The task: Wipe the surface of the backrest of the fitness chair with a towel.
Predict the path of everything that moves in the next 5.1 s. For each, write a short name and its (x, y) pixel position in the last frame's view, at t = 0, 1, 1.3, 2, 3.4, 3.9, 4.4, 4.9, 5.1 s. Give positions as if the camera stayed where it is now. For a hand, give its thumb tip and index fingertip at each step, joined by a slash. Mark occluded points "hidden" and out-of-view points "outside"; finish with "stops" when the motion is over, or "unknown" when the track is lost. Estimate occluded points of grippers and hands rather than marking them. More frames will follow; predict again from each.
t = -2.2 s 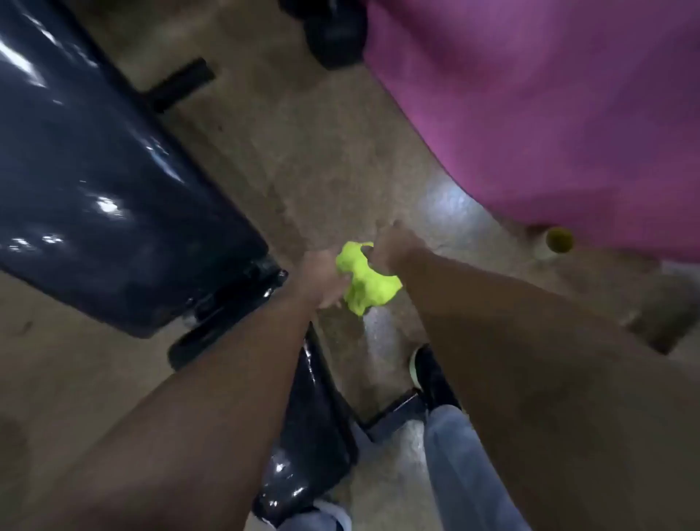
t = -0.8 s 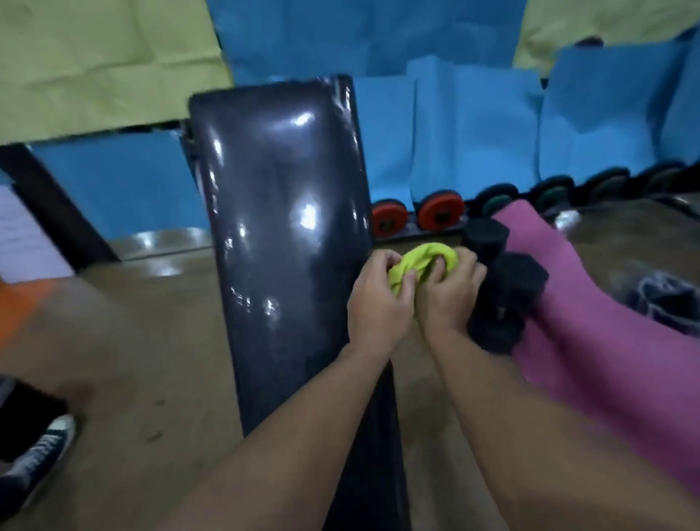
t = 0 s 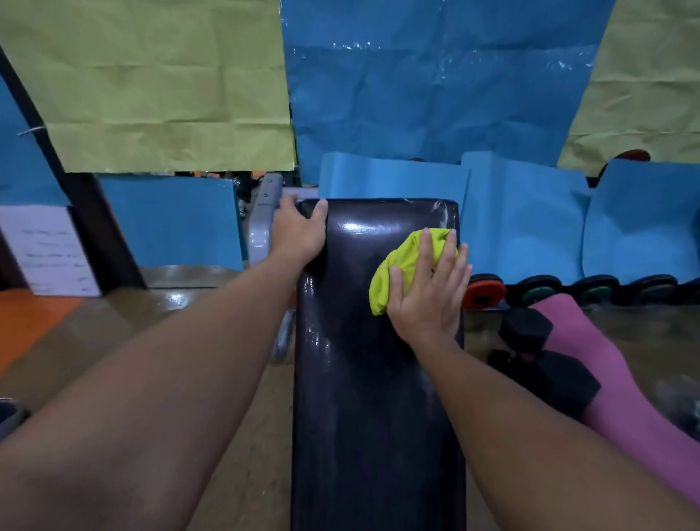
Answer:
neon yellow towel: (409, 265) (400, 230) (403, 223) (394, 260) (395, 246) (416, 243) (407, 255) (390, 287) (406, 260)
left hand: (324, 200)/(302, 200) (301, 210)/(308, 236) (299, 210)/(309, 240) (318, 190)/(316, 225) (311, 191)/(319, 215) (308, 190)/(319, 220) (306, 190)/(314, 210) (311, 191)/(308, 205) (313, 194)/(310, 205)
right hand: (397, 265)/(430, 235) (398, 233)/(408, 202) (394, 221)/(415, 195) (386, 264)/(399, 227) (381, 239)/(414, 204) (413, 240)/(423, 224) (387, 248)/(416, 218) (360, 286)/(377, 244) (388, 253)/(417, 219)

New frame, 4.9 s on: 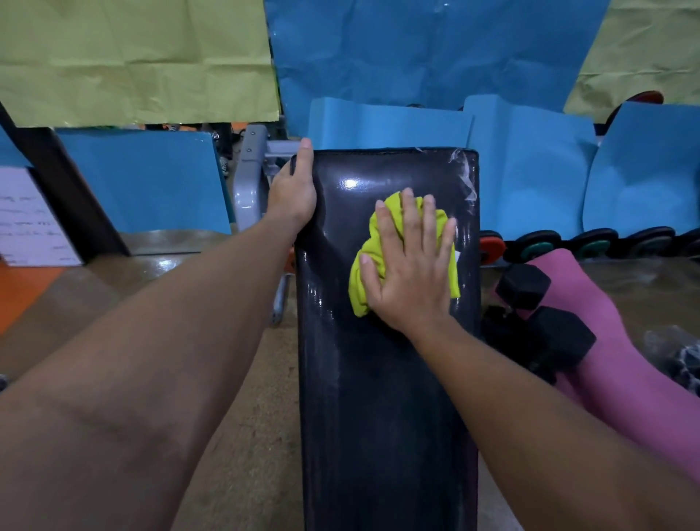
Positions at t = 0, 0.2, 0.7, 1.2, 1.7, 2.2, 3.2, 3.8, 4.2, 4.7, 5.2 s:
neon yellow towel: (401, 252) (419, 221) (405, 225) (402, 227) (359, 246) (369, 236) (351, 258) (356, 232) (354, 236) (375, 260) (426, 280)
left hand: (307, 140)/(302, 159) (309, 144)/(305, 159) (314, 148)/(313, 172) (304, 151)/(304, 175) (305, 146)/(311, 172) (304, 151)/(311, 172) (303, 147)/(314, 175) (303, 151)/(310, 173) (303, 145)/(311, 176) (303, 151)/(307, 173) (320, 198)/(315, 206)
right hand: (369, 252)/(386, 203) (400, 213)/(432, 172) (377, 221)/(406, 178) (374, 221)/(403, 178) (325, 246)/(334, 198) (341, 232)/(357, 185) (320, 258)/(330, 208) (321, 233)/(338, 195) (315, 236)/(330, 199) (340, 260)/(350, 213) (389, 281)/(406, 233)

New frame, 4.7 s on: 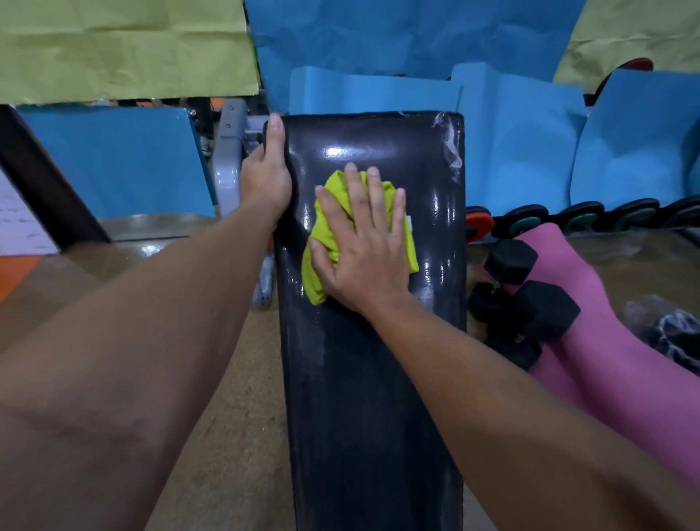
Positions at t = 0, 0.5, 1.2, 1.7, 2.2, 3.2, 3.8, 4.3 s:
neon yellow towel: (357, 233) (409, 253) (412, 276) (422, 269) (409, 253) (409, 279) (396, 276) (401, 278)
left hand: (276, 117)/(283, 144) (296, 169)/(292, 179) (293, 181)/(292, 188) (292, 180)/(288, 178) (294, 182)/(292, 191) (294, 182)/(292, 189) (295, 181)/(288, 185) (297, 220)/(273, 207)
right hand: (319, 235)/(329, 184) (371, 255)/(388, 204) (379, 277)/(400, 230) (396, 265)/(421, 222) (382, 246)/(412, 205) (383, 276)/(407, 233) (364, 272)/(384, 225) (370, 276)/(391, 231)

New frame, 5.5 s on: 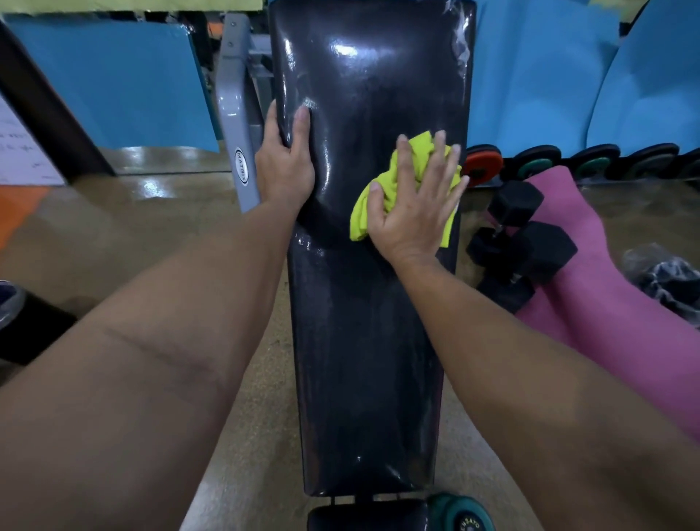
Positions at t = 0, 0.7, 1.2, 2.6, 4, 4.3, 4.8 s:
neon yellow towel: (405, 189) (417, 195) (406, 192) (410, 214) (396, 233) (391, 229) (399, 243)
left hand: (302, 111)/(277, 104) (300, 111)/(279, 105) (300, 111)/(278, 105) (300, 109)/(280, 106) (301, 159)/(286, 149) stops
right hand: (378, 183)/(405, 139) (398, 189)/(427, 146) (380, 184)/(409, 142) (385, 209)/(410, 166) (367, 233)/(379, 188) (367, 231)/(390, 178) (374, 241)/(391, 198)

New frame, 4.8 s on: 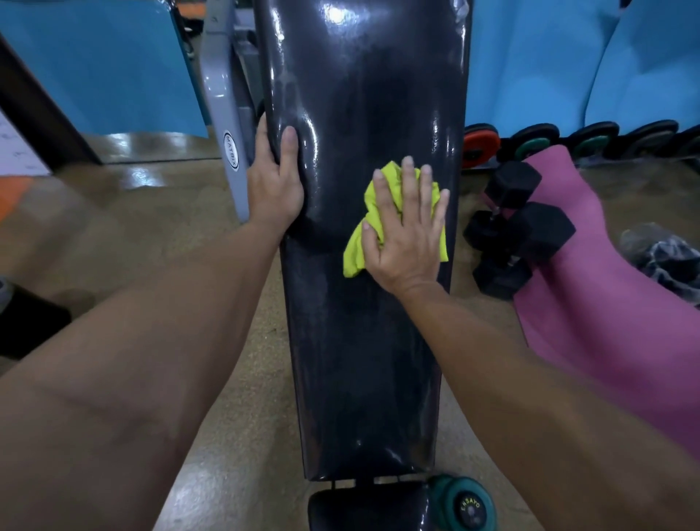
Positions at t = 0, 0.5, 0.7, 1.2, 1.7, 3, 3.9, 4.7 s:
neon yellow towel: (396, 219) (372, 210) (351, 207) (370, 204) (338, 208) (335, 260) (395, 242) (410, 250)
left hand: (288, 130)/(271, 116) (282, 133)/(266, 113) (279, 134)/(265, 115) (277, 136)/(264, 115) (274, 136)/(264, 116) (302, 112)/(290, 108) (296, 120)/(288, 121) (294, 159)/(294, 162)
right hand: (370, 218)/(386, 170) (348, 207)/(365, 158) (321, 209)/(329, 157) (344, 202)/(356, 152) (309, 212)/(313, 159) (309, 265)/(298, 223) (363, 240)/(376, 198) (385, 247)/(403, 207)

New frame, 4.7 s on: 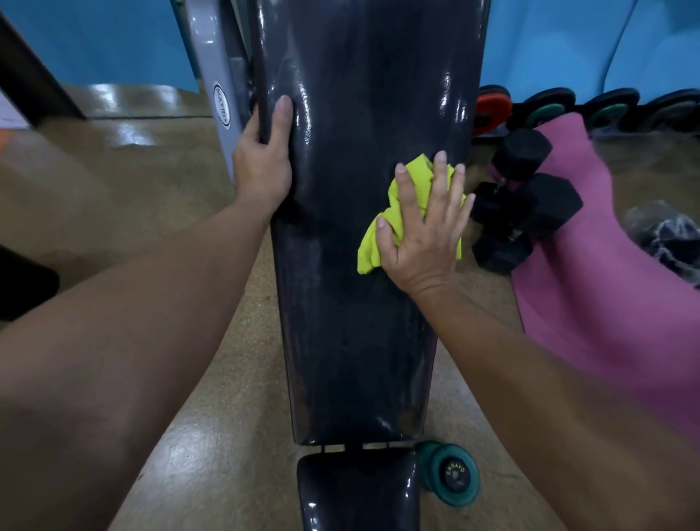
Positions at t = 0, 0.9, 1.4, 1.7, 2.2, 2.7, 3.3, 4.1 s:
neon yellow towel: (411, 215) (404, 208) (400, 203) (405, 218) (395, 219) (389, 245) (405, 237) (407, 248)
left hand: (284, 104)/(285, 110) (280, 108)/(285, 120) (279, 108)/(280, 121) (278, 111)/(283, 122) (280, 110)/(289, 126) (285, 149)/(281, 148) (285, 155)/(283, 158) (285, 155)/(283, 153)
right hand: (384, 210)/(406, 165) (376, 205)/(401, 159) (380, 194)/(416, 152) (379, 215)/(405, 169) (371, 213)/(400, 169) (361, 241)/(382, 198) (375, 227)/(406, 189) (388, 239)/(419, 201)

